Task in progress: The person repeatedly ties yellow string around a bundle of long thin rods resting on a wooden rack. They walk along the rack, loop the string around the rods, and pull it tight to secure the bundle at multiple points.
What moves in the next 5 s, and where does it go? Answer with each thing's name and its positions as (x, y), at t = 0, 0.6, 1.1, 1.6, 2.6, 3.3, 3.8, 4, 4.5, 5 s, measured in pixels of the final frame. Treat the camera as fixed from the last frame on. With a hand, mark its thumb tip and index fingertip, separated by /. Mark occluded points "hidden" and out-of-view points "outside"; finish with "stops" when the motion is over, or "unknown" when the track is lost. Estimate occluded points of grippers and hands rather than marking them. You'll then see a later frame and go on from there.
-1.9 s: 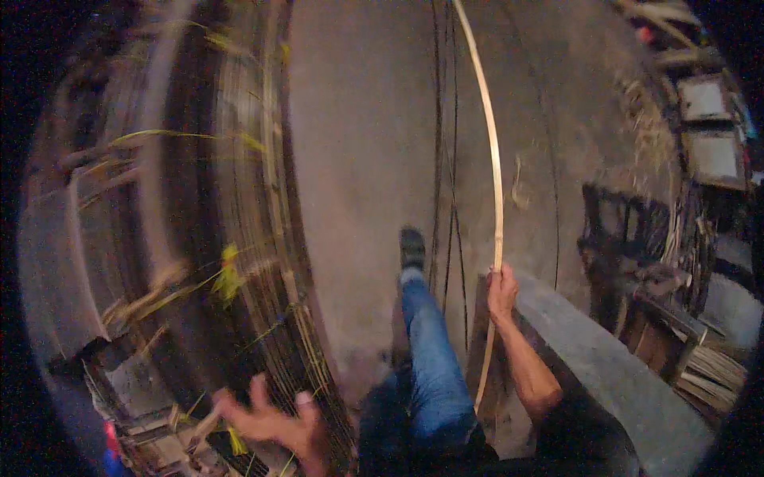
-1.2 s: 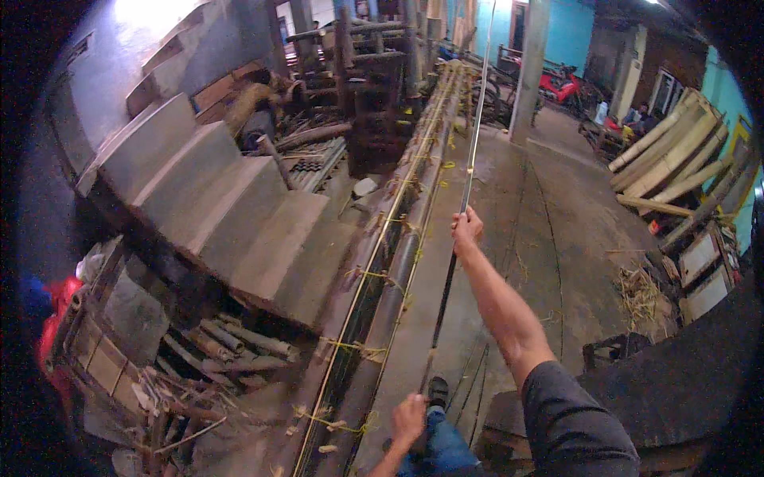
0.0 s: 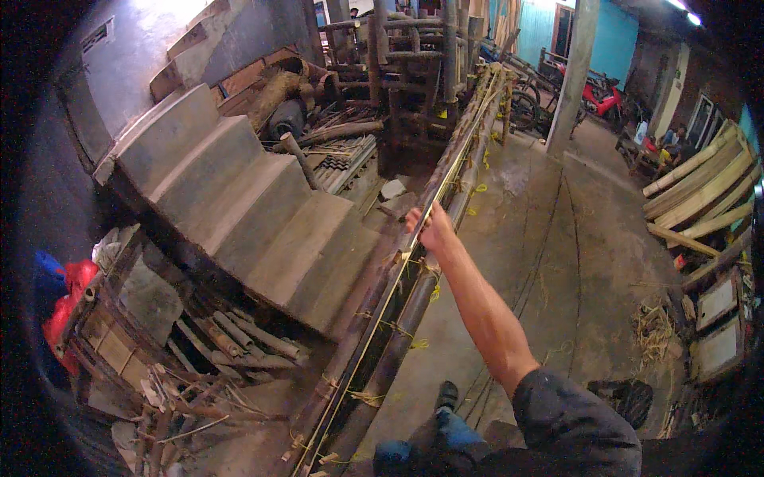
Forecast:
long thin bamboo strip: (415, 238) (431, 243) (423, 246) (413, 278) (402, 228) (402, 228) (402, 228) (402, 228) (490, 84) (504, 63)
left hand: outside outside outside outside (488, 249)/(482, 249) (546, 116)/(548, 117) (517, 104)/(517, 106) (509, 77)/(508, 77) (491, 75)/(487, 71) (507, 58)/(505, 62)
right hand: (435, 200)/(422, 206) (440, 226)/(435, 224) (431, 214)/(431, 206) (420, 252)/(419, 253) (502, 277)/(503, 279) (557, 265)/(560, 270) (534, 155)/(536, 161) (530, 117)/(529, 119) (492, 57)/(489, 59) (513, 44)/(511, 43)

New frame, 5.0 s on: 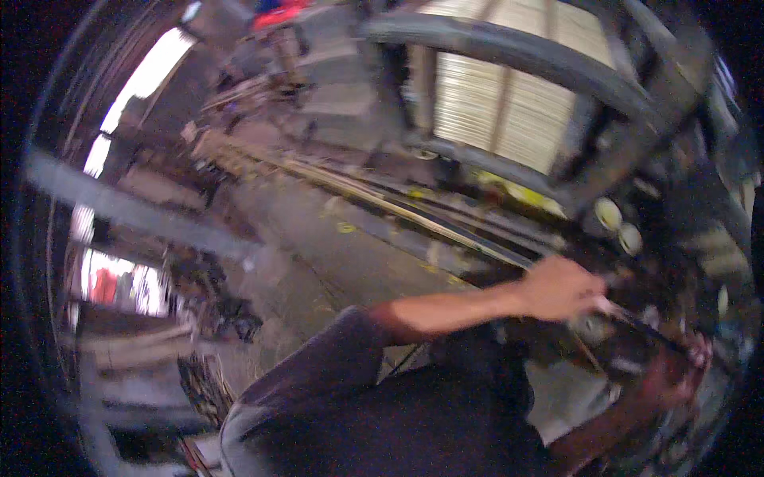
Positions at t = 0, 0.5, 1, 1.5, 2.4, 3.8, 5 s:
long thin bamboo strip: (412, 215) (391, 229) (409, 240) (420, 251) (384, 232) stops
yellow string: hidden (564, 284) (575, 303) (572, 261) (539, 279) stops
yellow string: hidden (634, 301) (634, 301) (634, 301) (634, 301) (645, 263) (640, 263)
left hand: (601, 304)/(590, 296) (536, 265)/(533, 261) (565, 276)/(560, 270) (575, 282)/(567, 278) (568, 201)/(556, 198) (664, 200)/(664, 206) (475, 193)/(481, 179)
right hand: (705, 368)/(706, 355) (548, 359)/(554, 352) (572, 375)/(572, 371) (586, 207)/(596, 217) (579, 363)/(588, 356) (602, 328)/(597, 315) (498, 300)/(507, 298)

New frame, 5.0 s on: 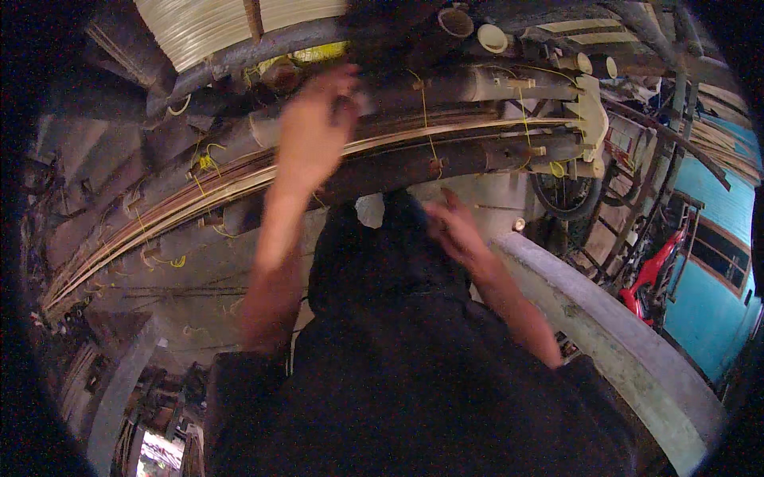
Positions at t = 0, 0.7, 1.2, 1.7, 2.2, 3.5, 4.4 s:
long thin bamboo strip: (239, 185) (251, 181) (220, 190) stops
yellow string: (305, 173) (305, 173) (305, 173) (305, 173) (202, 187) (309, 138) (293, 140)
left hand: (357, 100)/(354, 75) (406, 147)/(395, 151) (395, 33)/(397, 48) (197, 115)/(212, 109) (184, 148)/(200, 145) (302, 171)/(298, 150) (299, 45)/(299, 59)
right hand: (431, 204)/(431, 188) (395, 90)/(391, 77) (417, 220)/(402, 209) (488, 106)/(494, 108) (510, 109)/(511, 109) (362, 199)/(366, 201) (293, 238)/(308, 238)

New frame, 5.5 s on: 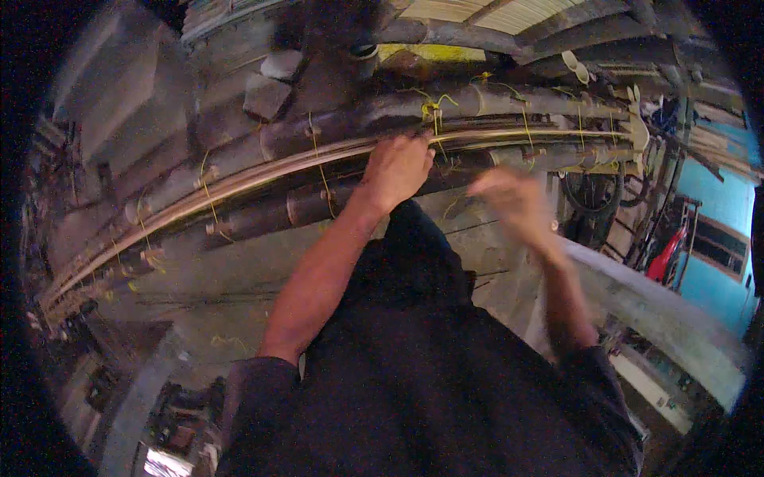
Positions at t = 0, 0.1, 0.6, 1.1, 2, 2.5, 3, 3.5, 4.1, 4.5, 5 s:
long thin bamboo strip: (310, 157) (310, 158) (298, 161) (275, 171) (275, 171) (265, 163) (268, 177) (268, 177) (252, 167) (245, 184) (245, 184)
yellow string: (436, 125) (436, 125) (418, 91) (407, 146) (427, 136) (427, 136) (427, 136) (427, 136) (427, 136) (427, 136) hidden
yellow string: (319, 161) (319, 161) (319, 161) (310, 166) (294, 175) (263, 154) (308, 167) stops
yellow string: (211, 200) (211, 200) (211, 200) (211, 200) (211, 200) (211, 200) (211, 200) (211, 200) (222, 164) (218, 205) (224, 196)
left hand: (434, 155)/(423, 141) (438, 147)/(427, 132) (410, 149)/(406, 144) (419, 48)/(410, 64) (301, 154)/(295, 137) (308, 162)/(307, 158) (311, 70)/(316, 89) (173, 134)/(182, 129) (227, 191)/(225, 186) (196, 132)/(215, 144) (137, 152)/(148, 142)
right hand: (483, 190)/(474, 188) (498, 145)/(490, 137) (427, 23)/(424, 26) (405, 245)/(412, 243) (327, 226)/(326, 221) (256, 70)/(251, 68) (316, 266)/(298, 254) (255, 283)/(253, 273) (186, 131)/(194, 120) (226, 283)/(220, 272) (190, 288)/(188, 263)

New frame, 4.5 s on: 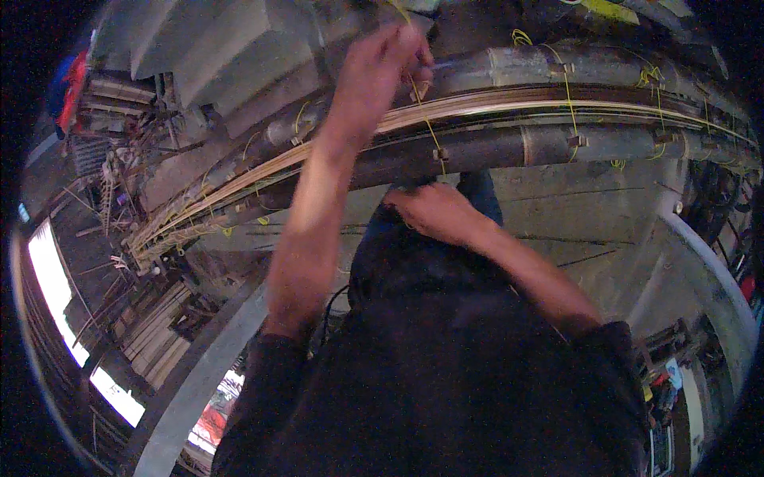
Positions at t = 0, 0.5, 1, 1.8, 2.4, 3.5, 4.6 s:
long thin bamboo strip: (394, 117) (394, 117) (364, 115) (357, 125) (357, 125) (357, 125) (297, 142)
yellow string: (427, 125) (445, 114) (445, 114) (445, 114) hidden hidden hidden
yellow string: (313, 149) (313, 149) (298, 132) (354, 134) (291, 153) (291, 153) hidden
yellow string: hidden hidden (218, 207) (218, 207) (219, 202) (279, 160) hidden
yellow string: hidden hidden hidden hidden (215, 201) hidden (170, 186)
left hand: (412, 34)/(431, 53) (292, 63)/(304, 53) (324, 143)/(323, 134) (308, 63)/(320, 77) (250, 185)/(257, 180) (266, 93)/(274, 105) (219, 196)/(221, 192)
right hand: (412, 217)/(405, 205) (362, 223)/(359, 194) (270, 102)/(280, 88) (353, 157)/(329, 144) (248, 230)/(250, 224) (272, 188)/(258, 179) (186, 195)/(187, 186)

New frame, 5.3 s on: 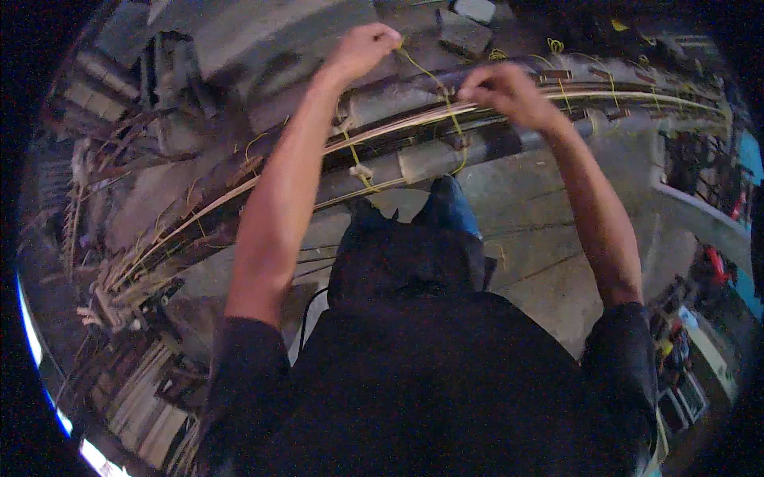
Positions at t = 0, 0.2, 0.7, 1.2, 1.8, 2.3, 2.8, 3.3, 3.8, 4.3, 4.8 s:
long thin bamboo strip: (436, 116) (436, 116) (415, 127) (409, 133) (359, 132) (359, 132) (359, 132) (359, 132) (326, 150) (276, 164) (276, 164)
yellow string: (450, 110) (456, 128) (456, 128) (456, 128) hidden hidden hidden hidden hidden hidden hidden
yellow string: (353, 153) (353, 153) (263, 186) (359, 166) (328, 152) (328, 152) (328, 152) (328, 152) hidden hidden hidden
yellow string: hidden hidden (256, 189) (256, 189) (256, 189) (204, 151) (255, 182) (250, 177) stops
yellow string: hidden hidden hidden hidden hidden (185, 224) (185, 224) (185, 224) (192, 205) (196, 211) (205, 211)
left hand: (395, 39)/(393, 42) (287, 83)/(295, 81) (350, 159)/(342, 157) (353, 151)/(353, 152) (249, 112)/(270, 113) (197, 168)/(223, 175) (241, 93)/(251, 107) (189, 151)/(195, 138) (215, 203)/(215, 199) (178, 159)/(191, 167) (128, 184)/(136, 175)
right hand: (470, 92)/(467, 94) (475, 225)/(469, 217) (255, 183)/(247, 164) (349, 237)/(343, 230) (322, 228)/(324, 212) (246, 117)/(253, 101) (280, 254)/(273, 245) (248, 251)/(249, 232) (192, 170)/(196, 156) (228, 257)/(223, 250) (178, 216)/(179, 209)

